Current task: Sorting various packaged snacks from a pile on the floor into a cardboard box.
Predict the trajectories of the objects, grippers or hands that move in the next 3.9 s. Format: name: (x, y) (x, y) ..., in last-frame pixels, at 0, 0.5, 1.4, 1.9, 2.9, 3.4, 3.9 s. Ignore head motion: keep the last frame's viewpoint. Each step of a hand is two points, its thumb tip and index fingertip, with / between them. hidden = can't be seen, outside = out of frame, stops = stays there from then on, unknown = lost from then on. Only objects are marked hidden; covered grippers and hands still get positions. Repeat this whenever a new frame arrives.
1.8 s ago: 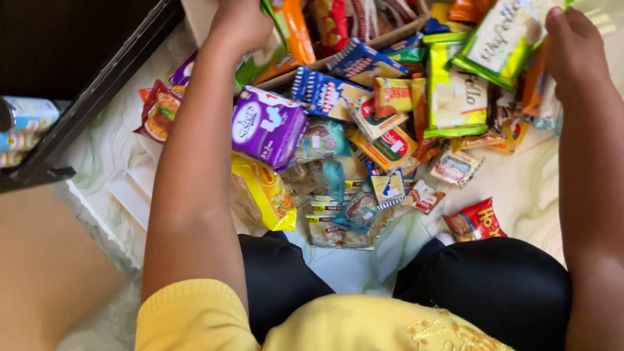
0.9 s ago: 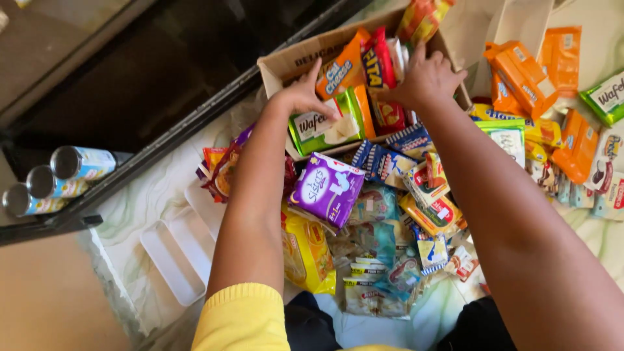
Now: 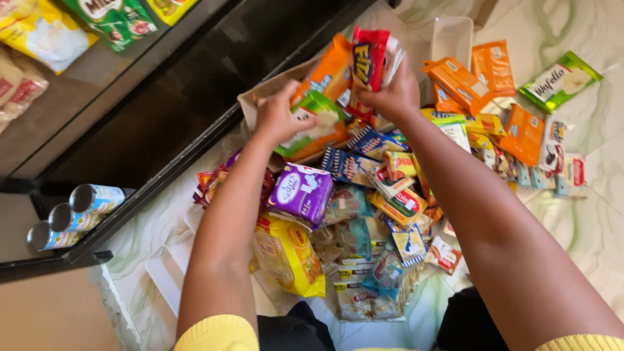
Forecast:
green Wafello and orange Cal Cheese packs: (317, 109) (441, 87) (445, 139) stops
red Fita pack bunched with biscuit packs: (373, 66) (510, 82) (507, 120) (486, 114) stops
orange cheese wafer pack: hidden (288, 125) (288, 125) (293, 146) (292, 138) (400, 80) (468, 123)
small red-orange snack packets: hidden (344, 58) (344, 58) (338, 69) (327, 93) (454, 52) (481, 79)
left hand: (318, 121)/(302, 89) (433, 75)/(422, 61) (346, 91)/(348, 88) (296, 143)/(306, 119) (285, 133)/(298, 121) (410, 62)/(386, 45) (447, 102)/(427, 89)
right hand: (360, 94)/(386, 54) (492, 75)/(498, 51) (499, 101)/(540, 81) (369, 86)/(350, 65) (331, 118)/(314, 95) (443, 67)/(447, 50) (464, 102)/(488, 63)

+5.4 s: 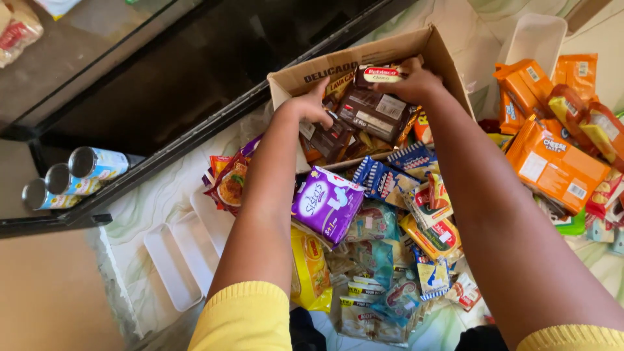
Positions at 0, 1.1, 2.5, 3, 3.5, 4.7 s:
bunch of dark brown snack packs: (361, 115) (359, 116) (529, 149) (535, 170) (511, 161) (558, 128)
bunch of Cheese Choco, Bravo and brown packs: hidden hidden (380, 132) (380, 132) (380, 132) (347, 126)
left hand: (329, 125)/(327, 75) (341, 128)/(338, 84) (457, 157)/(474, 99) (526, 172)/(503, 137) (488, 176)/(501, 150) (313, 108)/(306, 99)
right hand: (375, 90)/(408, 63) (381, 111)/(391, 76) (578, 136)/(600, 115) (587, 141)/(584, 144) (544, 143)/(565, 124) (395, 89)/(385, 65)

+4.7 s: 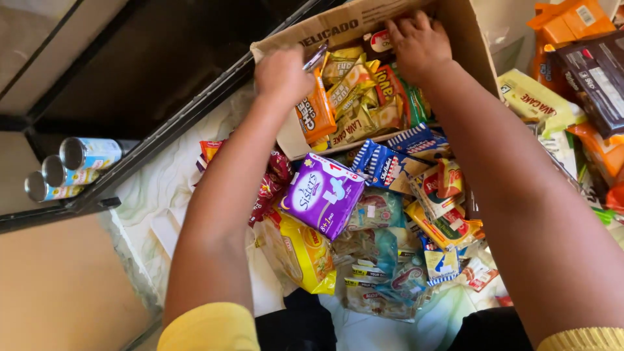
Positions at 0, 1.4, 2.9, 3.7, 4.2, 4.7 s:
bunch of Cheese Choco, Bravo and brown packs: (341, 93) (363, 89) (396, 42) (562, 141) (537, 142) (539, 155)
left hand: (305, 72)/(298, 62) (347, 96)/(323, 40) (381, 50)/outside (587, 127)/(541, 51) (556, 136)/(526, 71) (373, 69)/(365, 56)
right hand: (400, 44)/(387, 16) (391, 84)/(400, 33) (435, 19)/outside (607, 130)/outside (597, 85)/(610, 71) (541, 82)/(568, 63)

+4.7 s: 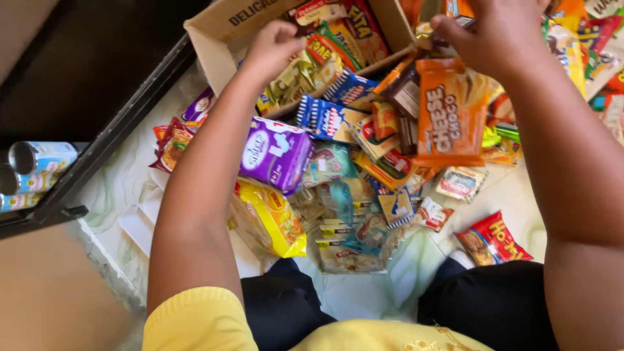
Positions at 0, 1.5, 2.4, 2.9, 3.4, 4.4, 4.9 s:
bunch of Cheese Choco, Bravo and brown packs: (458, 98) (452, 138) stops
bunch of Lava Cake, Rebisco and Bravo packs: (310, 60) (299, 67) (293, 65) (265, 46) (357, 59) (530, 58) (441, 39)
left hand: (304, 44)/(295, 32) (300, 92)/(282, 48) (299, 91)/(281, 49) (278, 70)/(255, 15) (344, 22)/(323, 9) (475, 21)/outside (440, 3)/(434, 7)
right hand: (442, 26)/(462, 4) (329, 68)/(338, 9) (328, 66)/(324, 9) (312, 40)/outside unknown

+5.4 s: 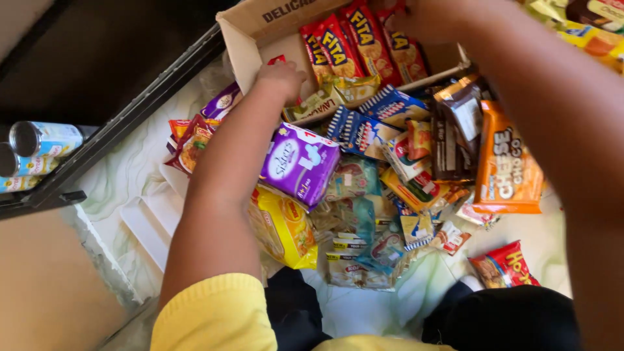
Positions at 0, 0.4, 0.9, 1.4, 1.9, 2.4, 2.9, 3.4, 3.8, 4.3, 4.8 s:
bunch of red Fita cracker packs: (359, 47) (356, 46) (355, 55) (360, 55) (360, 51) (354, 14) (470, 55) (542, 59) (541, 82) (554, 90) (554, 90)
red Fita cracker packet: (279, 64) hidden hidden hidden hidden (340, 66) stops
yellow Lava Cake packet: (314, 107) (314, 107) (314, 107) (314, 107) (314, 107) (314, 107) (314, 107) (314, 107) (314, 107) (314, 107) (333, 107)
left hand: (292, 90)/(303, 79) (295, 85)/(297, 79) (298, 61)/(300, 58) (353, 75)/(309, 41) (357, 89)/(330, 62) (331, 22)/outside (442, 115)/(408, 33) (522, 108)/(482, 35) (534, 97)/(494, 22) (358, 56)/(351, 52) (333, 118)/(333, 77)
right hand: (389, 31)/(393, 9) (374, 47)/outside (375, 68)/(408, 23) (372, 68)/(397, 51) (365, 76)/(379, 51) (367, 12)/outside (468, 70)/outside (537, 60)/(600, 6) (567, 51)/(585, 27) outside (399, 50)/(399, 28)

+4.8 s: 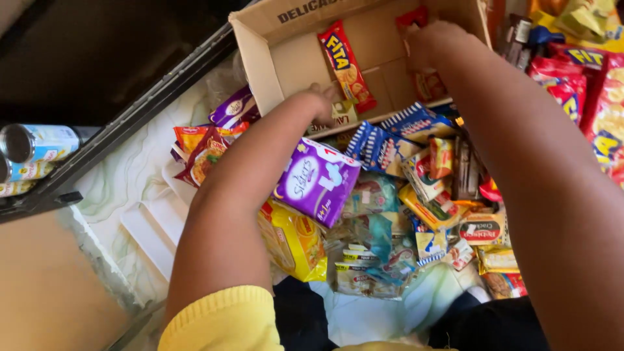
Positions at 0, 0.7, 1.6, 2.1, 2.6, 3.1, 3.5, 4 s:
brown cardboard box: (359, 57) (359, 57) (359, 57) (359, 57) (370, 33) (365, 31) (374, 35) (381, 25)
red Fita cracker packet: (346, 66) (352, 84) (357, 157) (422, 171) (421, 184) stops
red Fita cracker packet: (420, 54) (403, 63) (451, 81) (470, 144) (492, 167) (475, 167) stops
yellow Lava Cake packet: (336, 115) (343, 99) (372, 82) (426, 175) (443, 191) stops
left hand: (335, 125)/(334, 81) (346, 74)/(355, 68) (401, 78)/(382, 58) (428, 170)/(403, 131) (285, 48)/(226, 16) (268, 76)/(262, 67) (266, 68)/(251, 44) (265, 41)/(241, 14)
right hand: (406, 55)/(406, 31) (402, 69)/(388, 42) (442, 57)/(440, 23) (454, 166)/(450, 108) (427, 183)/(425, 124) (429, 83)/(438, 71) (412, 111)/(418, 88) (411, 105)/(417, 80)

